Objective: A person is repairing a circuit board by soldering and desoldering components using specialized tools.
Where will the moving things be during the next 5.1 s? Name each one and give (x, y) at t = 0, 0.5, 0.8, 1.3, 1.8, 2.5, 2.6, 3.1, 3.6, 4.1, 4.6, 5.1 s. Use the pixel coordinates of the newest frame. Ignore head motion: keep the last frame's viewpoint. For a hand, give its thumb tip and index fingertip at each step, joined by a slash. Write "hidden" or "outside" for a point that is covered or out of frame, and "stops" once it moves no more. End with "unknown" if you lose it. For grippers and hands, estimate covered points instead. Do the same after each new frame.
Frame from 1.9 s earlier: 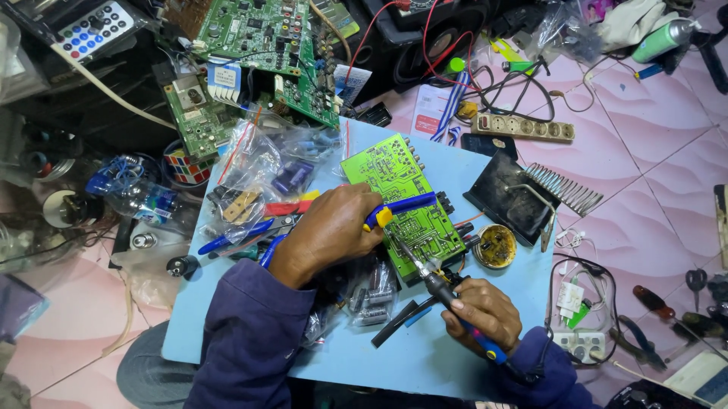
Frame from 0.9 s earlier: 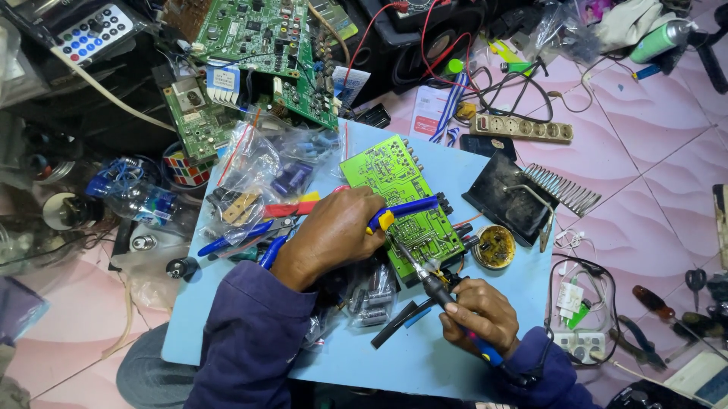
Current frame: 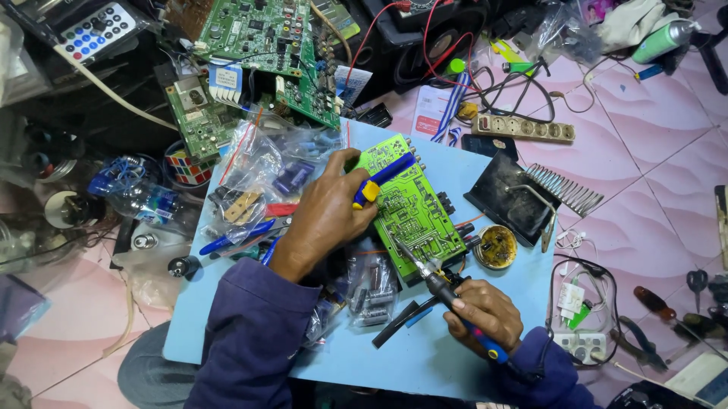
green circuit board: (406, 208) (410, 218) (413, 224) (410, 219) (408, 218) (409, 221) (409, 220) (408, 218) (410, 218) (408, 217) (406, 216) (404, 209)
blue soldering iron: (457, 307) (460, 320) (457, 318) (497, 292) (492, 287) (526, 266) (527, 240) (486, 201) (486, 201) (481, 200) stops
blue and yellow desoldering pump: (364, 194) (357, 187) (357, 187) (355, 185) (354, 183) (357, 185) (355, 184) (352, 182) (355, 187) (355, 182) (345, 184) (356, 193)
left hand: (376, 205)/(367, 186) (366, 197)/(356, 175) (365, 199)/(354, 179) (364, 200)/(351, 180) (362, 195)/(353, 182) (362, 196)/(358, 178) (362, 195)/(358, 177) (361, 192)/(354, 179) (362, 198)/(358, 180) (368, 193)/(360, 179) (358, 194)/(349, 180) (373, 207)/(364, 197)
right hand: (447, 315)/(456, 303) (450, 328)/(460, 315) (442, 320)/(452, 310) (501, 296)/(497, 283) (497, 289)/(493, 279) (514, 263)/(520, 253) (528, 236)/(525, 228) (493, 187)/(476, 199) (490, 182)/(473, 196) (487, 181)/(469, 195) stops

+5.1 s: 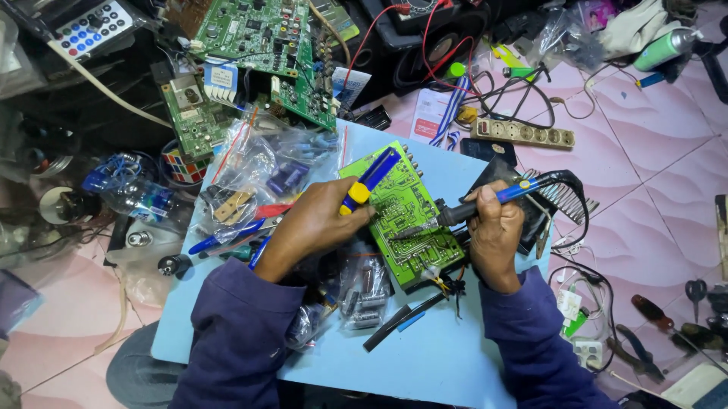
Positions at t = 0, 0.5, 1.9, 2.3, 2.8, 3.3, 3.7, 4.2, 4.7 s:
left hand: (372, 212)/(363, 201) (370, 200)/(358, 189) stops

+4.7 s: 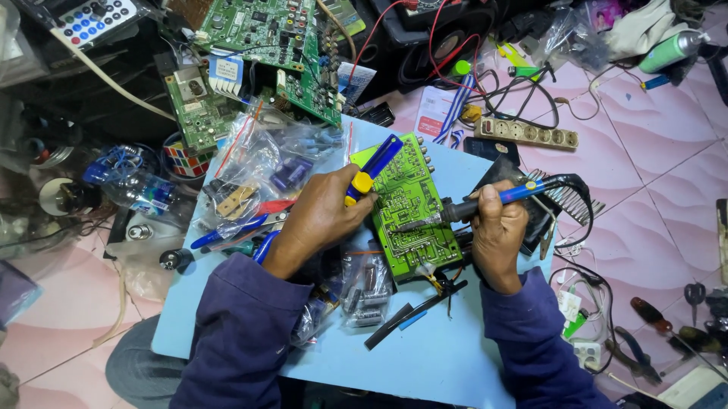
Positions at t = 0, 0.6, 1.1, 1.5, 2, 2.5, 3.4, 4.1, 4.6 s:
blue and yellow desoldering pump: (358, 186) (359, 186) (358, 185) (360, 186) (359, 186) (359, 186) (347, 180) (328, 163) (348, 175)
left hand: (374, 197)/(363, 181) (374, 195)/(362, 178) (371, 194)/(362, 178) (373, 196)/(363, 182) (372, 195)/(364, 180) (371, 195)/(362, 181) (369, 187)/(353, 176) (368, 164)/(348, 151) (375, 187)/(358, 152)

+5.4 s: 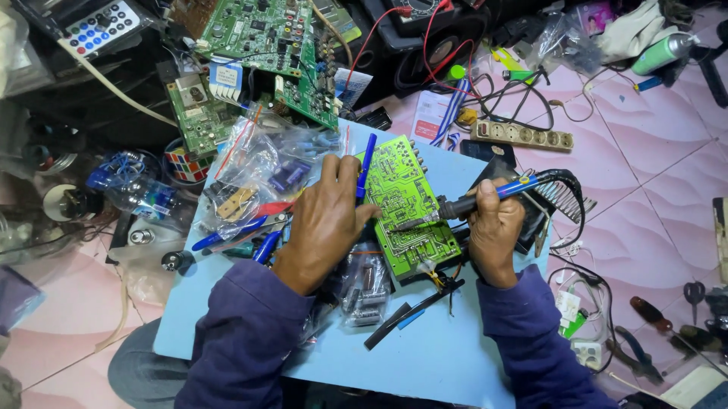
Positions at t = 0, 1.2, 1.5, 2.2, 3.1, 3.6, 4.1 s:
blue and yellow desoldering pump: (362, 189) (278, 221) (308, 202) (334, 214) (335, 218) (289, 210) (297, 209)
left hand: (377, 212)/(359, 170) (297, 216)/(284, 203) (323, 197)/(313, 184) (364, 213)/(357, 207) (368, 216)/(361, 213) (307, 205)/(305, 200) (319, 204)/(314, 200)

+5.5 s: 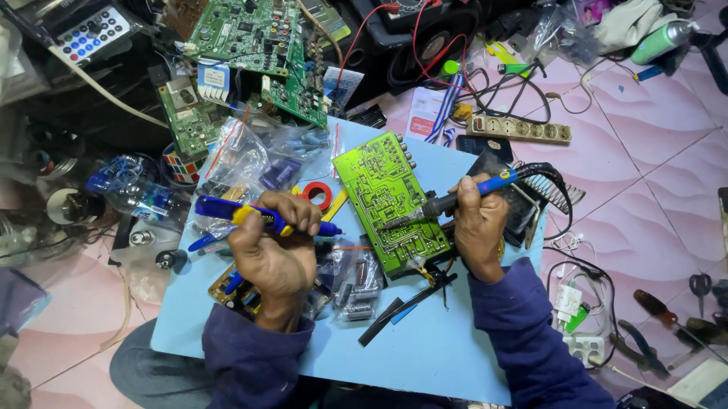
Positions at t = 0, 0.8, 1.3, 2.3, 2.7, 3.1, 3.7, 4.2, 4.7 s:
blue soldering iron: (463, 195) (464, 197) (465, 198) (465, 197) (468, 198) (466, 198) (494, 190) (687, 293) (647, 255)
blue and yellow desoldering pump: (268, 219) (310, 202) (325, 215) (291, 215) (292, 218) (287, 212) (304, 192) stops
left hand: (247, 214)/(285, 221) (332, 199)/(319, 190) (356, 216)/(342, 209) (222, 235)/(309, 216) (297, 220)/(309, 219) (293, 212)/(302, 204) (340, 193)/(321, 183) (325, 197)/(305, 178) (325, 201)/(291, 179)
right hand: (470, 178)/(453, 197) (472, 180)/(456, 199) (470, 181)/(453, 199) (473, 179)/(456, 197) (479, 180)/(462, 196) (471, 180)/(454, 197) (502, 180)/(484, 179) (719, 296)/(695, 288) (654, 242)/(645, 251)

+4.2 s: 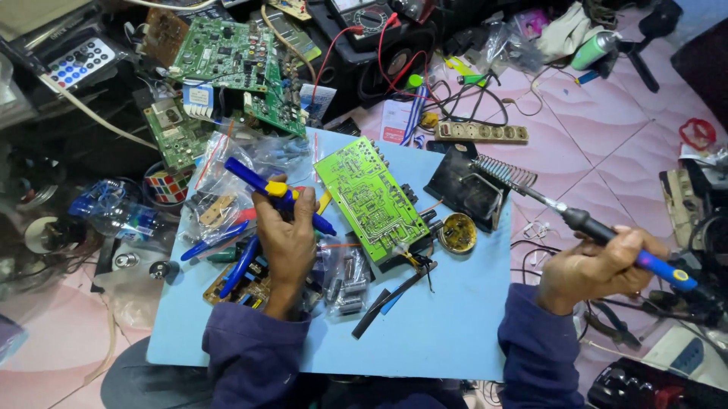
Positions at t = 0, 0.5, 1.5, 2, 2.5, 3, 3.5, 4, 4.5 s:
green circuit board: (371, 200) (371, 200) (363, 194) (380, 173) (384, 140) (383, 118) (387, 130) (377, 129) (390, 115)
blue soldering iron: (614, 241) (586, 220) (562, 214) stops
blue and yellow desoldering pump: (280, 194) (281, 193) (297, 191) (294, 193) (315, 216) stops
left hand: (306, 191)/(286, 177) (306, 196)/(273, 179) (332, 205)/(299, 171) (331, 208)/(299, 178) (319, 154)/(313, 155) (373, 112)/(377, 124) (378, 101)/(372, 113) (372, 78)/(367, 107) (373, 110)/(381, 128)
right hand: (637, 240)/(622, 238) (591, 209)/(585, 217) (351, 252)/(385, 168) (376, 234)/(406, 138) (438, 174)/(366, 131) (405, 143)/(387, 93) (370, 178)/(443, 90) (387, 191)/(421, 98) (394, 185)/(433, 90)

